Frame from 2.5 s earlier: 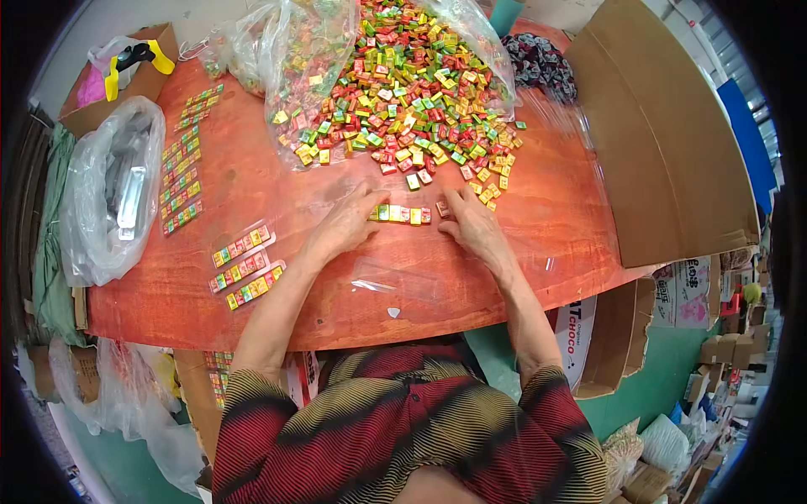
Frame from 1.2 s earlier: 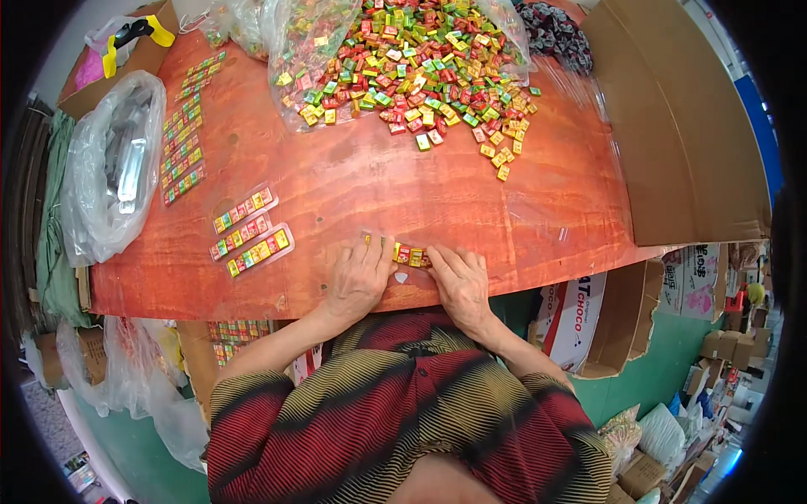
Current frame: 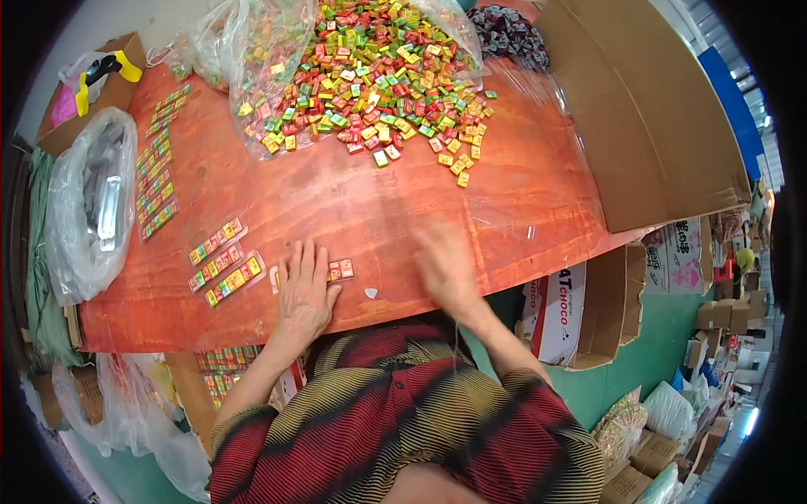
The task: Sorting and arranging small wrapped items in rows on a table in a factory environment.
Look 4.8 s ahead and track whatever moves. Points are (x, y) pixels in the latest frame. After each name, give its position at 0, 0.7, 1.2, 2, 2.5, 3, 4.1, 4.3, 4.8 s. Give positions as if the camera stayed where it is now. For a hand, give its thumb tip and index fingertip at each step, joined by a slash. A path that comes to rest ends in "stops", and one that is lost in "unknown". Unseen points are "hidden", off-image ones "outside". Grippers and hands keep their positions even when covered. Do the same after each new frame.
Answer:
row of wrapped candies: (315, 273) (290, 280) stops
clear plastic tray: (315, 273) (291, 282) (291, 282) (291, 282) (291, 282) hidden hidden hidden hidden
clear plastic tray: (406, 233) (410, 257) stops
green wrapped candy: hidden hidden (400, 172) (404, 178) (355, 186) (366, 185) hidden hidden hidden
red wrapped candy: hidden (374, 150) (374, 150) (374, 150) (337, 171) hidden hidden hidden hidden
red wrapped candy: hidden hidden hidden hidden (416, 176) (416, 176) (394, 184) hidden hidden
left hand: (341, 291)/(324, 248) (350, 239)/(343, 206) (363, 191)/(365, 174) (357, 189)/(350, 174) (347, 201)/(345, 173) (376, 201)/(374, 168) (399, 197)/(401, 172) (404, 198)/(408, 173) (401, 199)/(401, 178)
right hand: (422, 257)/(418, 232) (436, 183)/(442, 156) (402, 182)/(403, 168) (426, 174)/(412, 156) (364, 193)/(361, 176) (403, 185)/(397, 164) (428, 186)/(430, 182) (422, 190)/(422, 181) (425, 145)/(427, 139)

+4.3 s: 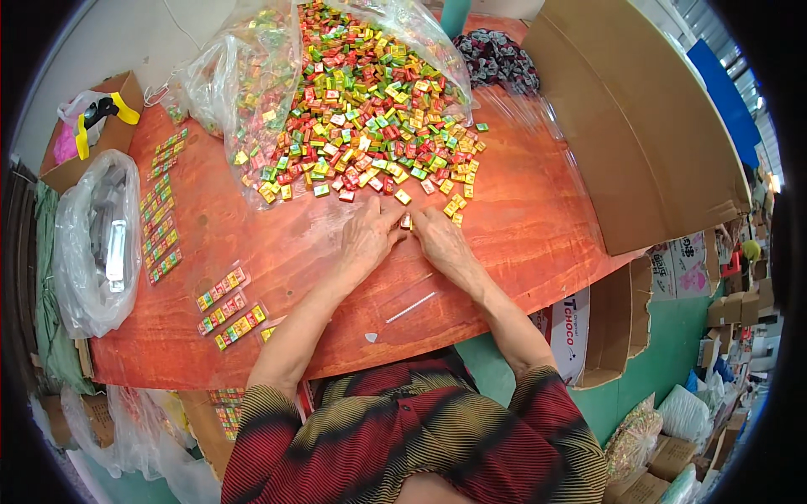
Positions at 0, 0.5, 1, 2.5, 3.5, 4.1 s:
yellow wrapped candy: (402, 197) (402, 197) (402, 197) (402, 197) (412, 225) hidden
left hand: (403, 237)/(405, 212) (400, 238)/(399, 217) (385, 241)/(385, 222) (379, 241)/(387, 218) (378, 243)/(379, 222) (382, 249)/(386, 220)
right hand: (421, 228)/(420, 219) (421, 182)/(423, 176) (393, 224)/(398, 211) (439, 220)/(443, 209) (431, 236)/(432, 221) (417, 243)/(405, 218)

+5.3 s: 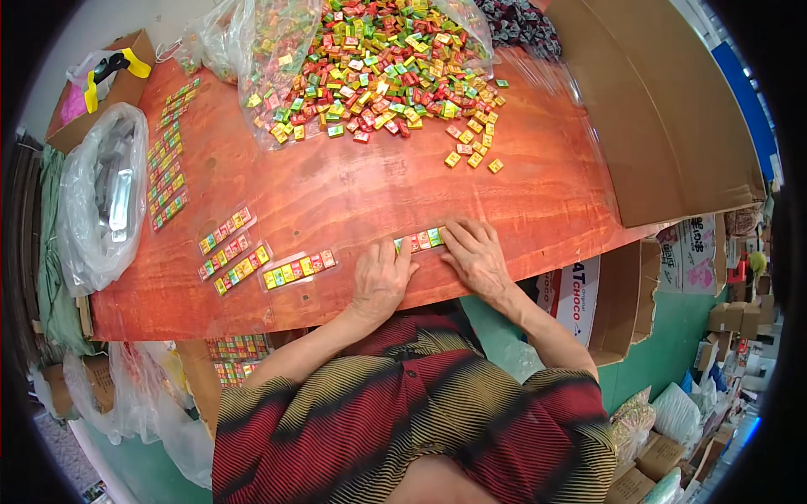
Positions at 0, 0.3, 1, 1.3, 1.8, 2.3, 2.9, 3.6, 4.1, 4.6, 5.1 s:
clear tray of wrapped candies: (226, 229) (226, 229) (226, 229) (226, 229) (226, 229) (236, 225) (177, 228) (167, 223) stops
clear tray of wrapped candies: (224, 256) (224, 256) (224, 256) (224, 256) (224, 256) (234, 252) (168, 259) (155, 255) stops
clear tray of wrapped candies: (242, 270) (242, 270) (242, 270) (242, 270) (242, 270) (248, 268) (171, 274) (162, 268) stops
row of wrapped candies: (299, 268) (299, 268) (299, 268) (299, 268) (303, 269) (255, 288) (183, 292) (164, 299) (168, 285) stops
row of wrapped candies: (416, 242) (417, 241) (414, 248) (403, 264) (328, 296) (277, 302) (189, 302) (178, 307) (181, 295) stops
clear plastic tray: (299, 268) (299, 268) (299, 268) (299, 268) (306, 268) (259, 286) (188, 290) hidden hidden hidden hidden
clear plastic tray: (416, 243) (418, 240) (417, 247) (408, 263) (348, 287) (305, 293) (213, 296) hidden hidden hidden hidden
clear plastic tray: hidden hidden hidden hidden hidden hidden hidden hidden hidden (502, 136) (392, 219)
left hand: (416, 270)/(406, 241) (427, 281)/(413, 233) (407, 259)/(408, 225) (413, 305)/(407, 262) (368, 299)/(340, 258) (320, 308)/(291, 274) (223, 305)/(204, 280) (214, 276)/(192, 257) (403, 253)/(395, 216) (385, 260)/(383, 228) (407, 234)/(409, 205)
right hand: (448, 259)/(447, 231) (434, 279)/(442, 227) (438, 282)/(453, 228) (430, 302)/(430, 251) (367, 289)/(351, 255) (259, 267)/(237, 231) (194, 261)/(182, 244) (460, 174)/(476, 143) (514, 97)/(527, 79) (526, 147)/(528, 134) (433, 231)/(433, 205)

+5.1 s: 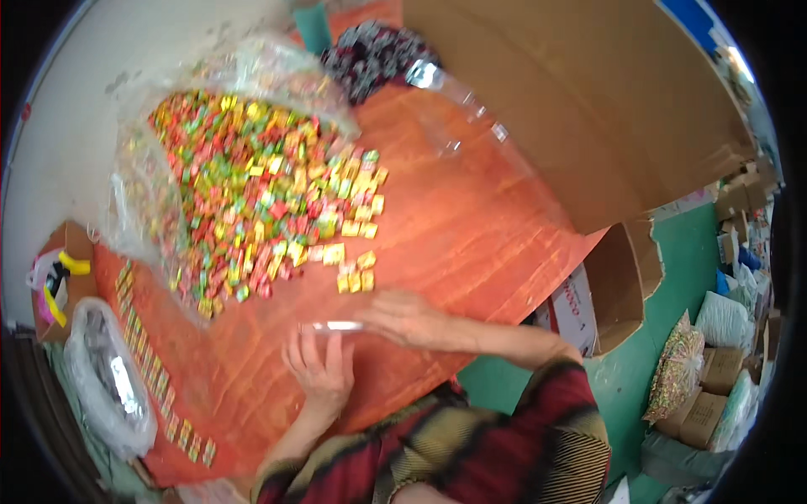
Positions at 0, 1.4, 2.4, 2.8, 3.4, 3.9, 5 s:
clear plastic tray: (340, 330) (337, 339) (308, 365) (310, 347) (283, 358) (303, 354) (307, 360)
clear plastic tray: hidden (432, 216) (339, 309) (347, 300) (329, 330) stops
left hand: (354, 348)/(340, 329) (336, 381)/(319, 361) (326, 379)/(320, 369) (319, 368)/(307, 354) (306, 372)/(295, 360) (327, 373)/(317, 360) (345, 373)/(335, 356)
right hand: (375, 338)/(363, 317) (444, 220)/(438, 203) (361, 330)/(367, 319) (361, 300)/(367, 298) (345, 368)/(352, 357) (352, 353)/(358, 342) (343, 343)/(355, 335)

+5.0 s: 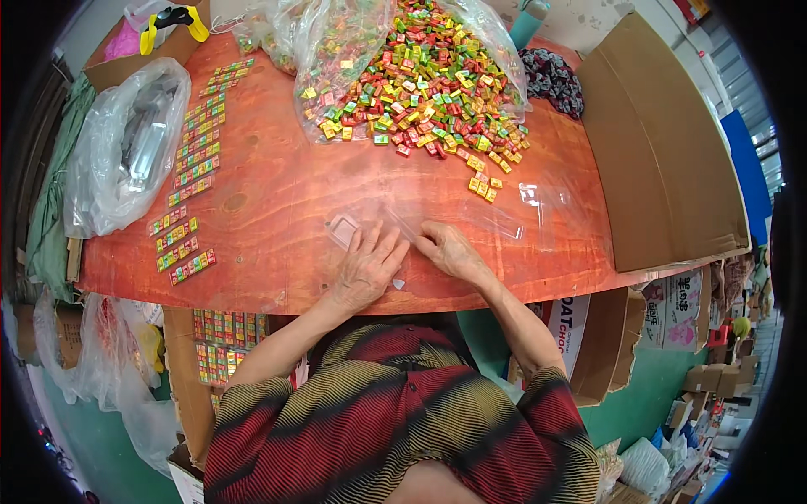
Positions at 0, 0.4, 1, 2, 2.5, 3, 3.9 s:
clear plastic tray: (359, 242) (353, 240) (382, 235) (391, 232) (380, 236) (389, 229) (408, 219)
clear plastic tray: hidden hidden (357, 254) (374, 257) (367, 261) (376, 261) (385, 262)
clear plastic tray: (406, 224) (474, 261) (475, 256) hidden hidden hidden hidden
clear plastic tray: (493, 223) (493, 223) (493, 223) (512, 225) stops
left hand: (399, 267)/(404, 245) (379, 275)/(381, 247) (395, 268)/(395, 241) (400, 245)/(389, 210) (395, 165)/(395, 140) (377, 244)/(374, 212) (367, 184)/(368, 169)
right hand: (420, 239)/(428, 241) (475, 269)/(482, 267) (525, 232)/(529, 214) (489, 230)/(495, 207) (413, 154)/(420, 124) (416, 231)/(413, 212) (412, 173)/(411, 165)

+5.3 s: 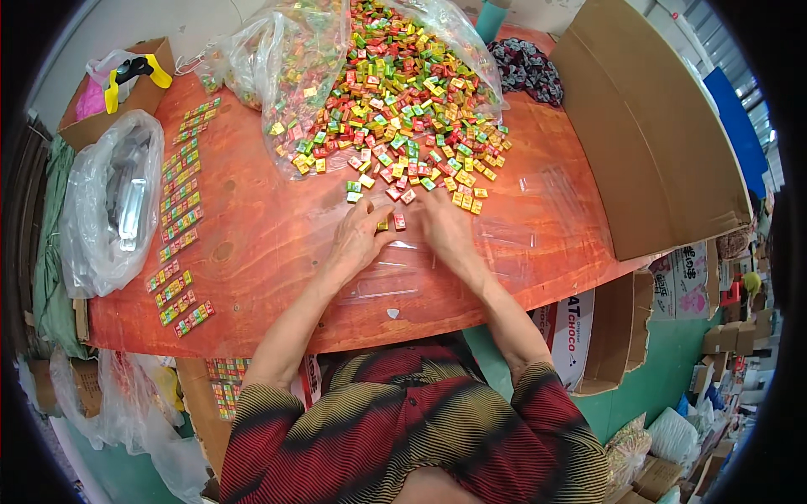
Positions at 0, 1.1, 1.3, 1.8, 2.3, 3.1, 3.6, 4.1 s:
red wrapped candy: (400, 222) (392, 219) (389, 221) (354, 221) (364, 218) hidden hidden hidden
green wrapped candy: (354, 197) (354, 197) (354, 197) (353, 194) (373, 208) (392, 217) stops
left hand: (394, 238)/(392, 211) (396, 230)/(395, 213) (393, 231)/(390, 213) (358, 230)/(355, 215) (375, 230)/(369, 201) (392, 229)/(392, 210) stops
right hand: (420, 215)/(418, 202) (455, 206)/(454, 200) (435, 213)/(437, 203) (362, 202)/(364, 195) (415, 216)/(411, 200) (464, 203)/(463, 195) (466, 207)/(467, 197) (446, 216)/(444, 202)

